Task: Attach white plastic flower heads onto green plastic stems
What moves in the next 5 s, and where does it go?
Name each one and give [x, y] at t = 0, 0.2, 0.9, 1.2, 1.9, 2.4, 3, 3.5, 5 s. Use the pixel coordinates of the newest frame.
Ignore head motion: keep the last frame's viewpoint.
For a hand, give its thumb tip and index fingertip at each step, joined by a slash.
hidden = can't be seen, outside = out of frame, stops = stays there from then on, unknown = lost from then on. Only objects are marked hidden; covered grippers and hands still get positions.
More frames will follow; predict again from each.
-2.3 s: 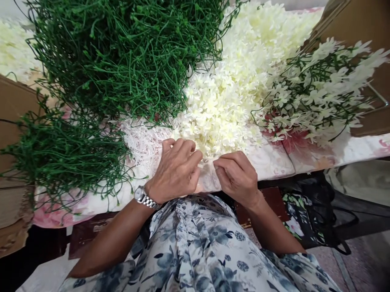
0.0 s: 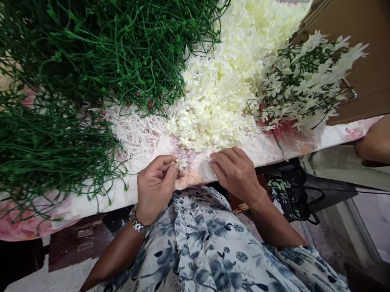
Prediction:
small white flower head: [182, 165] [179, 162] [182, 166] [183, 175] [181, 164] [175, 163] [170, 172] [168, 168] hidden
thin white plastic stamen: hidden hidden hidden hidden hidden [155, 165] [155, 173] [149, 175] [181, 174]
left hand: [179, 164]/[178, 162] [178, 162]/[174, 160] [181, 177]/[187, 170] [178, 178]/[183, 173] [156, 157]/[158, 156] [154, 166]/[155, 166] [169, 172]/[168, 170] [165, 171]/[162, 159] [159, 153]/[182, 140]
right hand: [214, 162]/[211, 161] [211, 162]/[209, 166] [191, 168]/[185, 170] [189, 176]/[184, 177] [189, 165]/[184, 166] [184, 165]/[179, 165] [179, 173]/[172, 173] [178, 168]/[173, 170] [187, 178]/[180, 176]

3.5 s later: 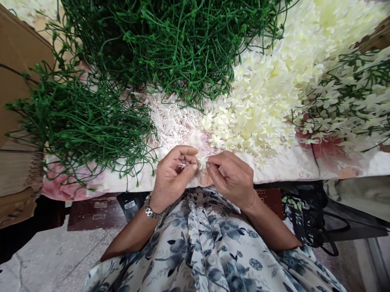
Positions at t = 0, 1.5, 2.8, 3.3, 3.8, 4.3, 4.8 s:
small white flower head: [202, 162] hidden [213, 155] [214, 160] [215, 163] [200, 164] [205, 166]
thin white plastic stamen: [183, 165] [213, 171] [247, 165] [234, 162] [230, 161] [229, 157] [246, 165]
left hand: [198, 165]/[197, 152] [210, 146]/[228, 137] [229, 153]/[224, 150] [216, 160]/[224, 159] [213, 166]/[225, 163] [210, 162]/[215, 162] [213, 165]/[209, 163]
right hand: [211, 164]/[207, 165] [218, 177]/[212, 173] [249, 168]/[254, 164] [234, 166]/[232, 164] [236, 164]/[231, 165] [235, 161]/[229, 160] [245, 164]/[246, 162]

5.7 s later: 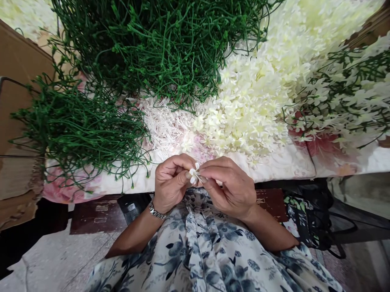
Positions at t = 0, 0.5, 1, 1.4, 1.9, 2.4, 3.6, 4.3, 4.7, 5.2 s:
small white flower head: [194, 173] [195, 175] [192, 174] [196, 172] [188, 145] [188, 145] [188, 145] hidden hidden hidden
small white flower head: hidden hidden hidden hidden hidden hidden hidden [215, 162] [202, 173] [200, 176]
thin white plastic stamen: hidden hidden hidden hidden hidden hidden [193, 182] [231, 167] [209, 176] [205, 176]
left hand: [194, 173]/[194, 172] [191, 173]/[193, 171] [190, 175]/[191, 170] [194, 174]/[196, 171] [156, 163]/[161, 156] [164, 167]/[166, 169] [186, 183]/[192, 179] [213, 163]/[218, 161] [200, 174]/[201, 168] [200, 177]/[201, 173]
right hand: [203, 178]/[198, 176] [203, 178]/[198, 176] [198, 178]/[194, 176] [203, 175]/[196, 173] [197, 156]/[196, 158] [198, 159]/[192, 152] [199, 183]/[191, 178] [236, 170]/[229, 165] [212, 176]/[207, 176] [209, 176]/[203, 177]

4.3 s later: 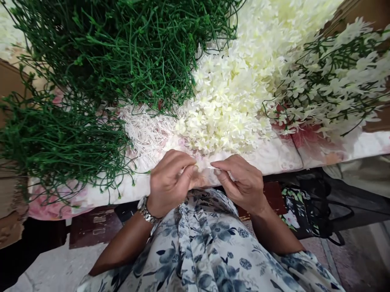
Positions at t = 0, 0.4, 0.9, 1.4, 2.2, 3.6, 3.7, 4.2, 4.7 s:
small white flower head: [196, 165] [180, 179] [180, 182] [183, 182] [180, 182] hidden hidden hidden hidden
thin white plastic stamen: [214, 169] [190, 181] [186, 181] hidden hidden hidden hidden hidden hidden
thin white plastic stamen: hidden hidden hidden hidden hidden [186, 179] [193, 177] [209, 172] [216, 162]
left hand: [194, 167]/[198, 165] [178, 180]/[179, 174] [180, 183]/[179, 179] [181, 184]/[183, 180] [177, 183]/[181, 180] [184, 181]/[189, 179] [189, 178]/[195, 176] [201, 170]/[210, 163] [192, 149]/[199, 150]
right hand: [219, 172]/[211, 167] [192, 181]/[188, 181] [189, 181]/[184, 182] [189, 182]/[184, 185] [187, 180]/[181, 183] [188, 180]/[180, 174] [195, 178]/[189, 171] [209, 174]/[206, 173] [220, 167]/[215, 162]

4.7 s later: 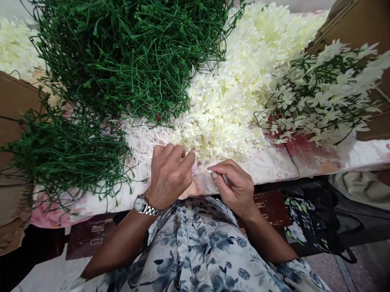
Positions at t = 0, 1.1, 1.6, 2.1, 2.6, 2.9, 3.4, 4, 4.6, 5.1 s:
thin white plastic stamen: [210, 171] [192, 188] hidden hidden hidden hidden hidden hidden hidden hidden
left hand: [187, 159]/[194, 160] [184, 190]/[184, 174] [179, 191]/[187, 179] [181, 190]/[185, 189] [183, 191]/[189, 188] [179, 194]/[186, 191] [135, 186]/[136, 180] [130, 171]/[134, 173] [120, 182]/[123, 184] [181, 185]/[188, 185]
right hand: [214, 176]/[209, 171] [198, 189]/[192, 189] [196, 191]/[187, 191] [194, 192]/[187, 193] [194, 190]/[187, 191] [191, 192]/[185, 191] [186, 174]/[185, 176] [182, 179]/[177, 170] [179, 183]/[171, 180] [186, 189]/[182, 186]

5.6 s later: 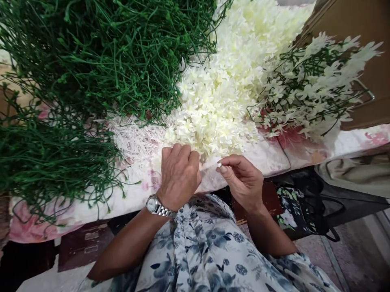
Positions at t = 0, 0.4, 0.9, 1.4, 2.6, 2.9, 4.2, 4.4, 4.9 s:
small white flower head: hidden [202, 163] [198, 176] [196, 182] [154, 166] [155, 166] hidden hidden hidden
thin white plastic stamen: [219, 165] [207, 165] [205, 168] [198, 177] hidden hidden hidden hidden hidden
thin white plastic stamen: hidden hidden hidden hidden hidden hidden [176, 194] [191, 202] [205, 179]
left hand: [194, 160]/[195, 164] [193, 165]/[198, 167] [188, 176]/[198, 174] [187, 179]/[196, 182] [99, 188]/[104, 180] [123, 184]/[125, 184] [171, 195]/[175, 191] [186, 200]/[192, 203] [193, 180]/[192, 175]
right hand: [220, 168]/[220, 164] [211, 168]/[206, 166] [214, 170]/[208, 169] [202, 182]/[198, 185] [163, 162]/[159, 161] [171, 162]/[161, 157] [182, 200]/[174, 195] [193, 206]/[188, 204] [208, 182]/[203, 181]

